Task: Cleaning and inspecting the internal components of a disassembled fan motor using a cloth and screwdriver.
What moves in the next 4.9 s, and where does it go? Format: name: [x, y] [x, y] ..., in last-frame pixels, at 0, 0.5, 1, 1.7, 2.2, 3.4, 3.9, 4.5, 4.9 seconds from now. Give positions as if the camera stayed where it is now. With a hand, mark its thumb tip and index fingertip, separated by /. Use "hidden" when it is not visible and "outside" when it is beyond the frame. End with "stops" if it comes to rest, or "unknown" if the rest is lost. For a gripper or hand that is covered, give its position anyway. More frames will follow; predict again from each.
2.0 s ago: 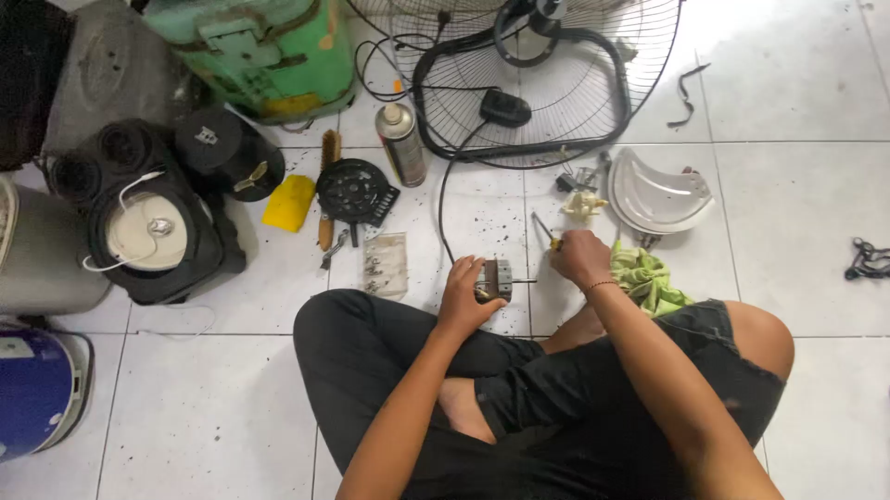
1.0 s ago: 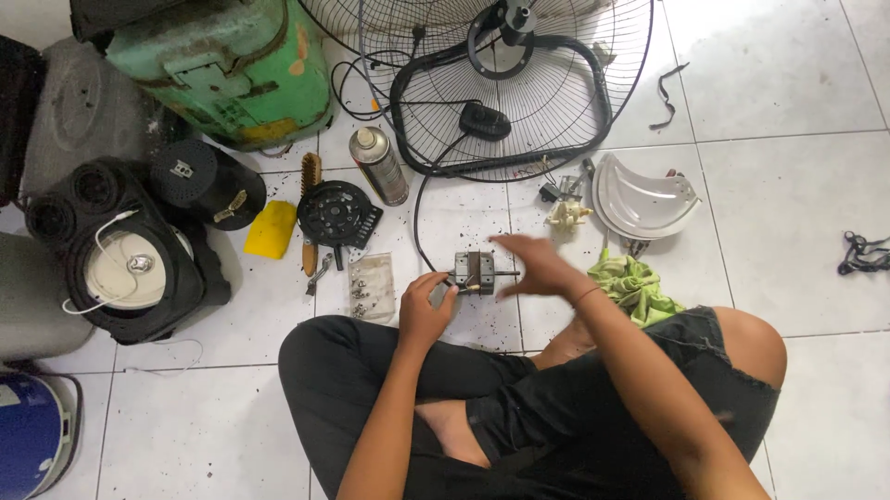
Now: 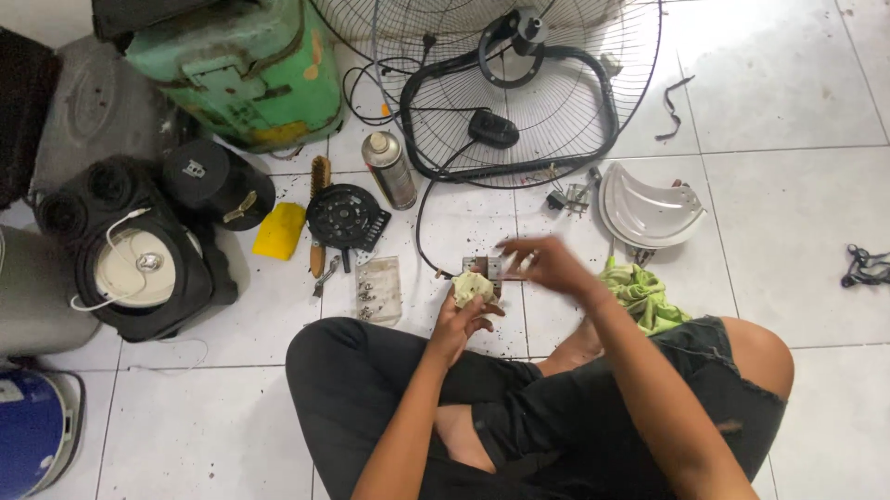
cream plastic gearbox housing: [471, 289] [481, 296] [483, 297] [486, 292] [496, 296] [499, 300] [489, 292] [485, 289] [476, 291]
small black capacitor with wires: [556, 200] [559, 203] [549, 220] [525, 275] [523, 288] [522, 288] [518, 292] [512, 300] [499, 307]
left hand: [478, 296]/[478, 273] [486, 311]/[491, 281] [492, 317]/[489, 279] [492, 310]/[487, 277] [502, 311]/[493, 281] [513, 317]/[500, 285] [492, 302]/[491, 287] [487, 298]/[481, 272] [489, 305]/[475, 277]
right hand: [504, 276]/[497, 247] [553, 213]/[567, 198] [547, 231]/[554, 212] [534, 279]/[527, 272] [527, 295]/[521, 280] [523, 297]/[524, 274] [517, 303]/[512, 283] [507, 314]/[508, 290] [505, 320]/[495, 297]

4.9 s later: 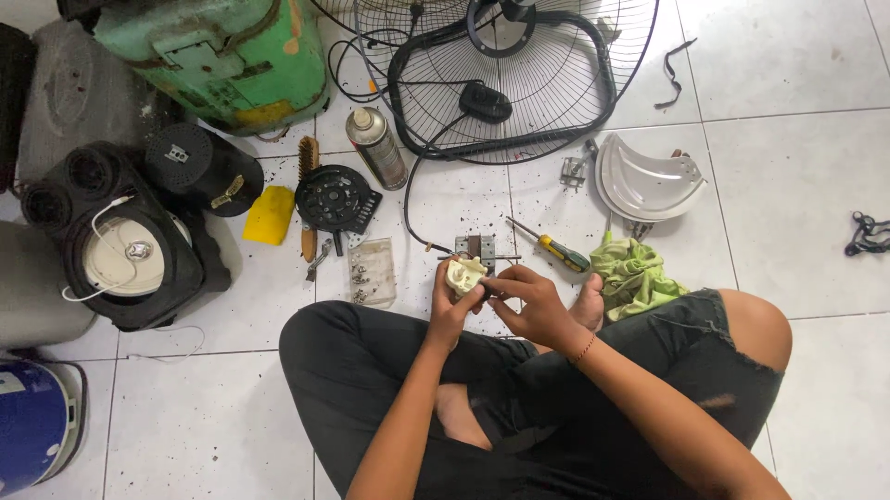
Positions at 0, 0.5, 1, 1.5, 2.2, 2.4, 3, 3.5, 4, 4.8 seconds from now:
yellow and black screwdriver: [549, 244] [549, 244] [543, 247] [532, 234] [529, 281] [529, 281] [534, 286] [528, 288] [524, 291] [531, 286]
cream plastic gearbox housing: [464, 275] [462, 280] [453, 281] [449, 280] [448, 281] [448, 280] [453, 284] [449, 287] [450, 293] [458, 285]
small black capacitor with wires: [485, 290] [484, 290] [477, 288] [473, 284] [466, 290] [467, 289] [470, 294] [465, 295] [464, 300] [474, 294]
left hand: [479, 289]/[464, 261] [486, 298]/[464, 268] [481, 297]/[456, 268] [477, 293]/[451, 264] [478, 290]/[445, 262] [478, 291]/[446, 263] [479, 293]/[448, 265] [471, 289]/[447, 269] [467, 293]/[446, 276] [471, 300]/[455, 268]
right hand: [493, 303]/[483, 280] [492, 305]/[480, 286] [556, 264]/[559, 247] [535, 250]/[547, 237] [537, 292]/[532, 274] [537, 293]/[532, 274] [540, 297]/[534, 277] [538, 298]/[530, 277] [540, 295]/[532, 282] [543, 296]/[537, 275]

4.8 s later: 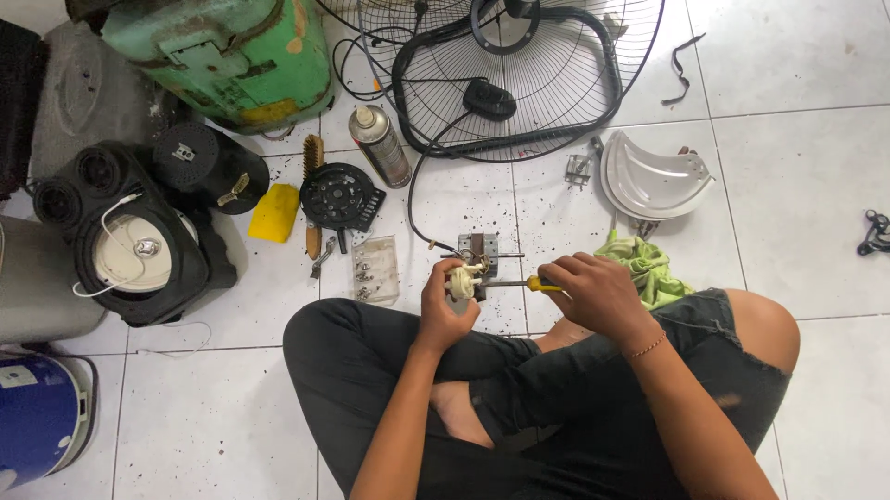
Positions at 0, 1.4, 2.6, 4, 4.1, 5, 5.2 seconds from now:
cream plastic gearbox housing: [462, 282] [447, 268] stops
small black capacitor with wires: [478, 292] [463, 289] stops
left hand: [476, 298]/[459, 266] [459, 289]/[448, 254] [448, 281]/[446, 257] [448, 278]/[445, 256] [450, 278]/[447, 257] [446, 275]/[445, 256] [453, 279]/[450, 257]
right hand: [548, 293]/[541, 272] [545, 290]/[541, 270] [535, 294]/[533, 276] [530, 302]/[536, 281] [534, 296]/[536, 276] [533, 303]/[535, 282] [537, 297]/[540, 278]

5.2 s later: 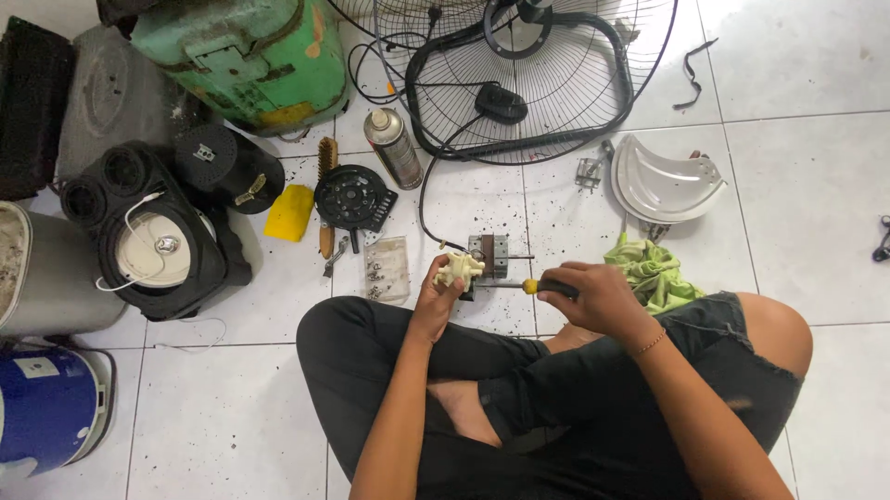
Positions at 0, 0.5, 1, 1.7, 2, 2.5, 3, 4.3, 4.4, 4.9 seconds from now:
yellow and black screwdriver: [531, 286] [527, 287] [526, 288] [527, 298] [524, 297] [554, 273] [552, 261] [520, 287] stops
cream plastic gearbox housing: [458, 269] [454, 266] [453, 267] [458, 270] [457, 268] [438, 260] [441, 261] [449, 260] stops
small black capacitor with wires: [466, 293] [461, 291] [459, 292] [460, 297] [460, 295] [448, 282] [449, 284] [457, 285] stops
left hand: [460, 280]/[458, 258] [453, 272]/[454, 255] [452, 270]/[454, 254] [459, 278]/[456, 256] [460, 278]/[458, 256] [438, 267]/[438, 251] [429, 264]/[436, 249] [437, 267]/[451, 257] [436, 268]/[450, 260] [439, 265]/[456, 255]
right hand: [544, 297]/[547, 279] [531, 299]/[534, 283] [529, 304]/[533, 288] [530, 308]/[531, 299] [528, 308]/[530, 298] [556, 286]/[561, 275] [552, 274]/[559, 265] [527, 300]/[528, 279] stops

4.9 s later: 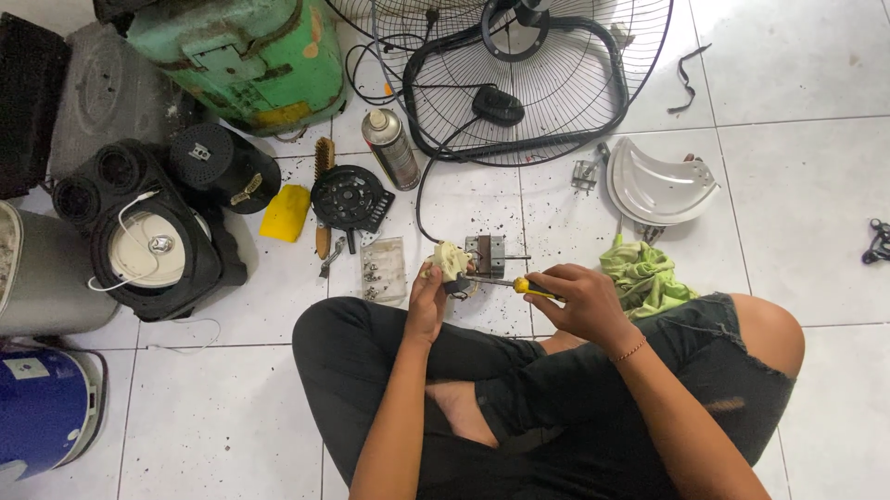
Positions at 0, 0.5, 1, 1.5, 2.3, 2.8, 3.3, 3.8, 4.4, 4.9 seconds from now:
yellow and black screwdriver: [523, 285] [524, 284] [527, 282] [560, 224] [569, 226] stops
cream plastic gearbox housing: [449, 260] [448, 261] [454, 266] [448, 266] [441, 272] [438, 271] [454, 278] [506, 290] [492, 286] [484, 292]
small black capacitor with wires: [456, 285] [457, 285] [460, 290] [462, 288] [460, 287] [455, 290] [478, 289] [534, 289] hidden hidden
light green cloth: [645, 275] [645, 275] [645, 275] [645, 275] [615, 275] [660, 250] [652, 271] [608, 280] [591, 292] [586, 299]
left hand: [437, 265]/[454, 254] [435, 267]/[448, 257] [441, 272]/[453, 265] [445, 276]/[442, 259] [436, 275]/[446, 261] [430, 279]/[440, 264] [455, 290]/[456, 267] [519, 309]/[511, 274] [501, 299]/[493, 275] [498, 305]/[494, 282]
right hand: [528, 299]/[527, 278] [528, 298]/[530, 277] [536, 287]/[531, 275] [550, 234]/[570, 239] [619, 256]/[634, 244] [700, 201]/[694, 216] [715, 196]/[705, 178] [606, 248]/[613, 239] [525, 292]/[520, 266] [504, 324]/[496, 290]

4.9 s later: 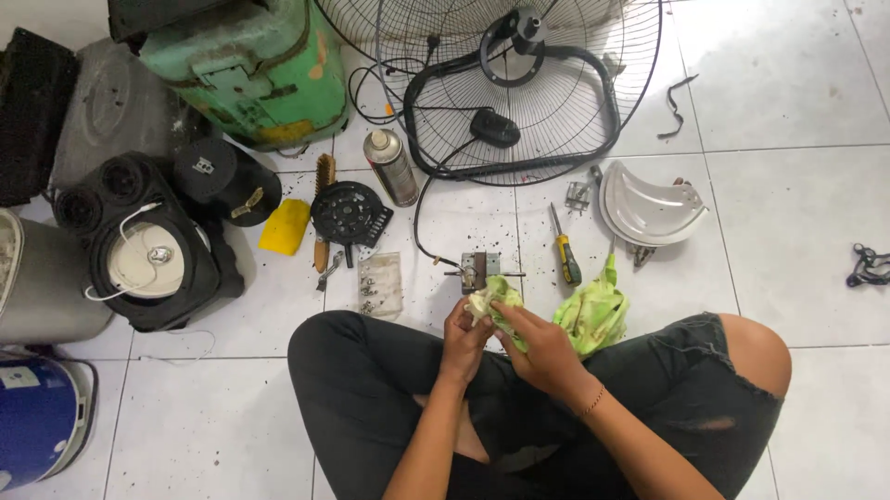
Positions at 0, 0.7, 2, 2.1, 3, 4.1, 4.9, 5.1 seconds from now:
cream plastic gearbox housing: [480, 304] [506, 290] [496, 315] [497, 313] [486, 304] stops
left hand: [493, 317]/[489, 295] [510, 296]/[513, 280] [508, 326]/[509, 312] [509, 320]/[515, 315] [487, 312]/[490, 293] [503, 324]/[504, 303] [494, 324]/[502, 300] [495, 324]/[500, 303]
right hand: [498, 336]/[491, 302] [528, 299]/[540, 272] [518, 307]/[524, 296] [518, 303]/[528, 296] [535, 283]/[525, 274] [513, 315]/[516, 292] [511, 310]/[516, 289] [512, 316]/[513, 299]

